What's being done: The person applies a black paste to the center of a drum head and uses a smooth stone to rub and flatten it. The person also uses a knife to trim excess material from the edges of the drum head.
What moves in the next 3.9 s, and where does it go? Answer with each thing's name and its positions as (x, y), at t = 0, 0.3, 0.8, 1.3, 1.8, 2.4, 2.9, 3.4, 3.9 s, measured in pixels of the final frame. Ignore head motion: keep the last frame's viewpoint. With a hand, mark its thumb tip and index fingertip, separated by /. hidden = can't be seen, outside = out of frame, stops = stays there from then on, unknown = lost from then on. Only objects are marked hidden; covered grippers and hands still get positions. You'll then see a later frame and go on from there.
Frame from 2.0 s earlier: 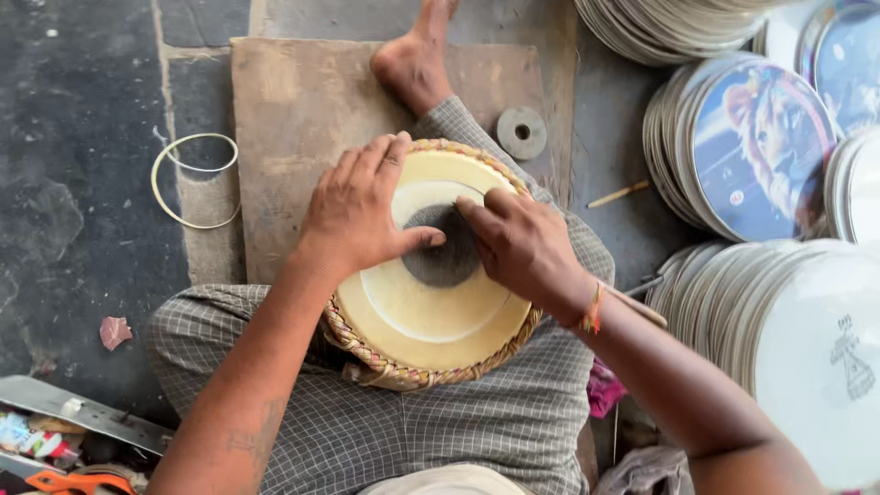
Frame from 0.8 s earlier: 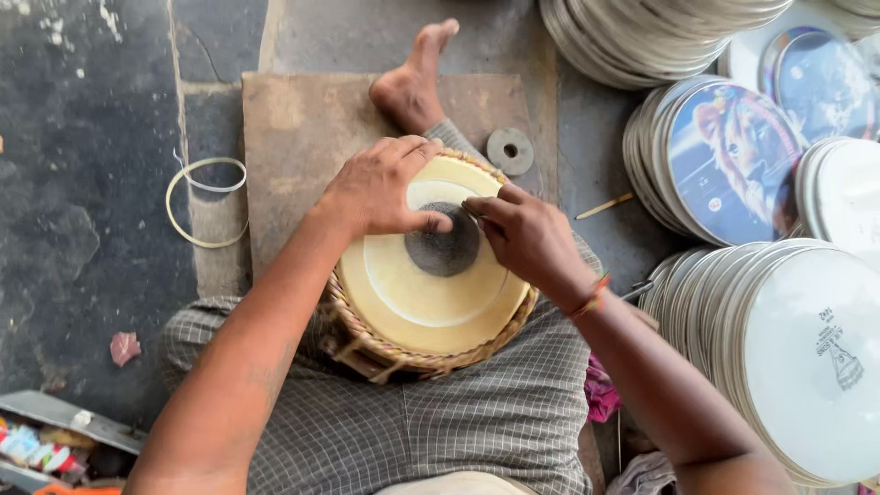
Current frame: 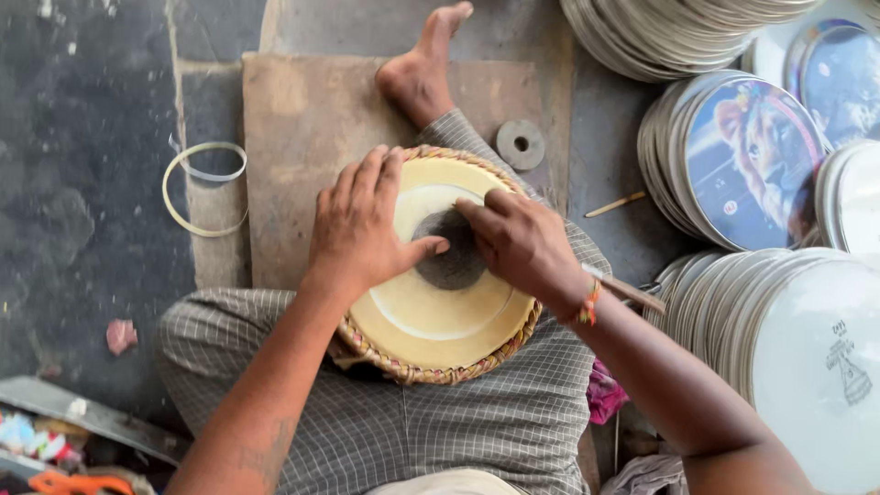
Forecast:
long knife with wooden handle: (588, 271) (593, 267) (588, 229) (572, 203) (580, 203) (583, 231) (566, 336) (589, 260) (589, 282)
left hand: (437, 249)/(390, 150) (443, 251)/(409, 146) (450, 253)/(420, 145) (457, 262)/(433, 151) (454, 258)/(442, 148) (464, 204)/(445, 125) (379, 249)/(337, 201) (445, 261)/(368, 174) (444, 265)/(380, 168)
right hand: (478, 232)/(461, 206) (480, 234)/(462, 206) (477, 219)/(459, 195) (464, 207)/(443, 194) (472, 226)/(445, 209) (474, 203)/(459, 187) (558, 284)/(548, 264) (494, 202)/(486, 181) (485, 232)/(472, 210)

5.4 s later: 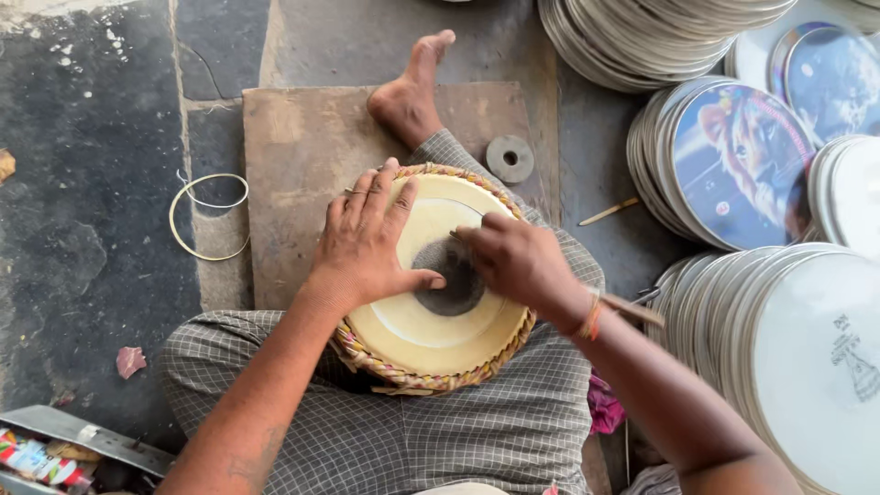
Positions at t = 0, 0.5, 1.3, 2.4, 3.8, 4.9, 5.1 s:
long knife with wooden handle: (588, 292) (577, 282) (588, 275) (579, 282) (583, 270) (583, 288) (569, 283)
left hand: (436, 283)/(405, 175) (425, 288)/(389, 183) (435, 289)/(370, 193) (426, 284)/(373, 176) (437, 286)/(393, 175) (428, 287)/(360, 194) (431, 285)/(367, 190)
right hand: (472, 253)/(457, 231) (472, 231)/(459, 218) (483, 241)/(465, 222) (474, 226)/(462, 210) (473, 237)/(458, 219) (471, 252)/(447, 231) (467, 245)/(444, 222)

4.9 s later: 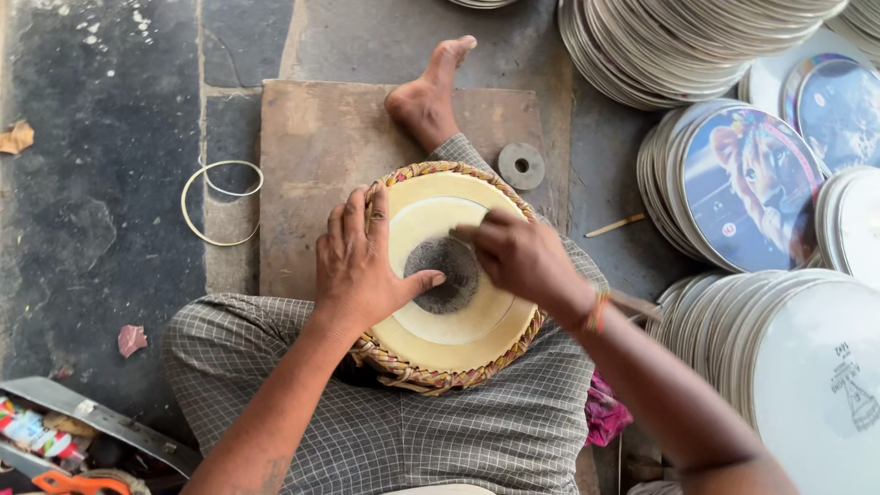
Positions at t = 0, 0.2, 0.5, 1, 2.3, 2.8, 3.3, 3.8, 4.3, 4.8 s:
tabla drum with braided rim and black center: (440, 278) (443, 274) (444, 276) (442, 288) (437, 269) (438, 257) (451, 267) (431, 275) (463, 254) (457, 273)
long knife with wooden handle: (591, 289) (578, 283) (580, 269) (569, 243) (565, 322) (586, 284) (568, 303) (551, 321) (572, 317) (581, 335)
left hand: (437, 280)/(376, 183) (440, 277)/(382, 179) (440, 284)/(391, 182) (439, 283)/(398, 178) (328, 223)/(333, 199) (310, 215)/(325, 196) (347, 239)/(325, 205) (493, 365)/(473, 291) (475, 349)/(446, 264) (417, 202)/(385, 131)
right hand: (481, 247)/(459, 225) (478, 240)/(457, 216) (474, 235)/(450, 209) (462, 233)/(435, 219) (573, 268)/(559, 249) (573, 269)/(562, 254) (598, 290)/(587, 272) (558, 268)/(547, 255) (588, 255)/(575, 235) (572, 267)/(561, 247)

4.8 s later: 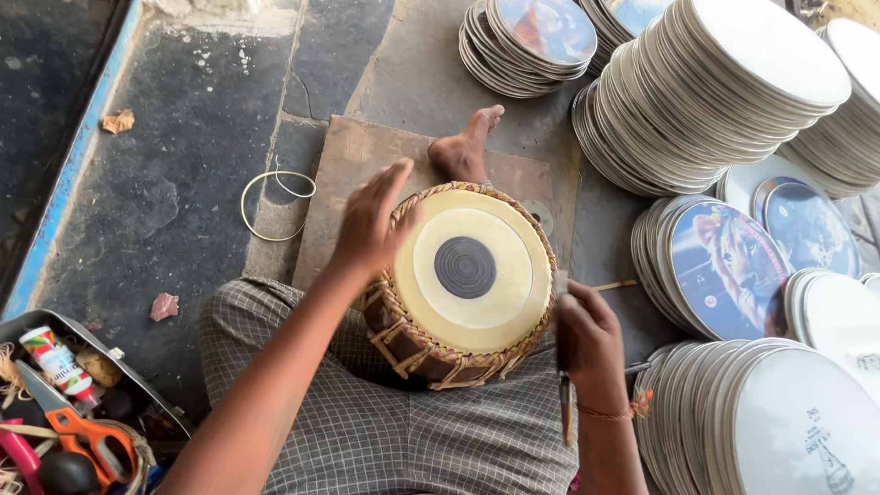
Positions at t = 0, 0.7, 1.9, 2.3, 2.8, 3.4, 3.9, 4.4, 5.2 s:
tabla drum with braided rim and black center: (461, 285) (451, 286) (443, 278) (440, 274) (444, 278) (457, 279) (452, 276) (455, 272) (456, 279)
long knife with wooden handle: (564, 368) (548, 277) (570, 230) (560, 258) (557, 273) (521, 375) (558, 248) (562, 262) (567, 240)
left hand: (444, 203)/(428, 147) (392, 219)/(421, 208) (392, 215)/(424, 202) (391, 214)/(423, 200) (388, 215)/(420, 202) (436, 178)/(438, 178) (436, 186)/(450, 185) stops
right hand: (561, 302)/(552, 286) (461, 238)/(442, 221) (463, 228)/(445, 223) (453, 242)/(441, 237) (446, 259)/(429, 246) (470, 345)/(462, 334) (469, 236)/(449, 216) (465, 253)/(443, 234) (469, 247)/(455, 232)

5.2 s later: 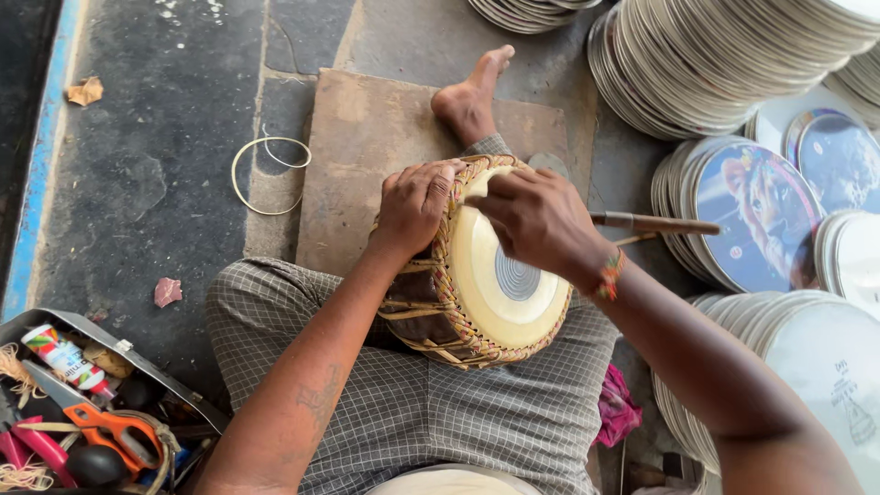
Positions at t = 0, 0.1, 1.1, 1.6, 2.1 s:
long knife with wooden handle: (597, 219) (603, 222) (594, 255) (597, 225) (611, 228)

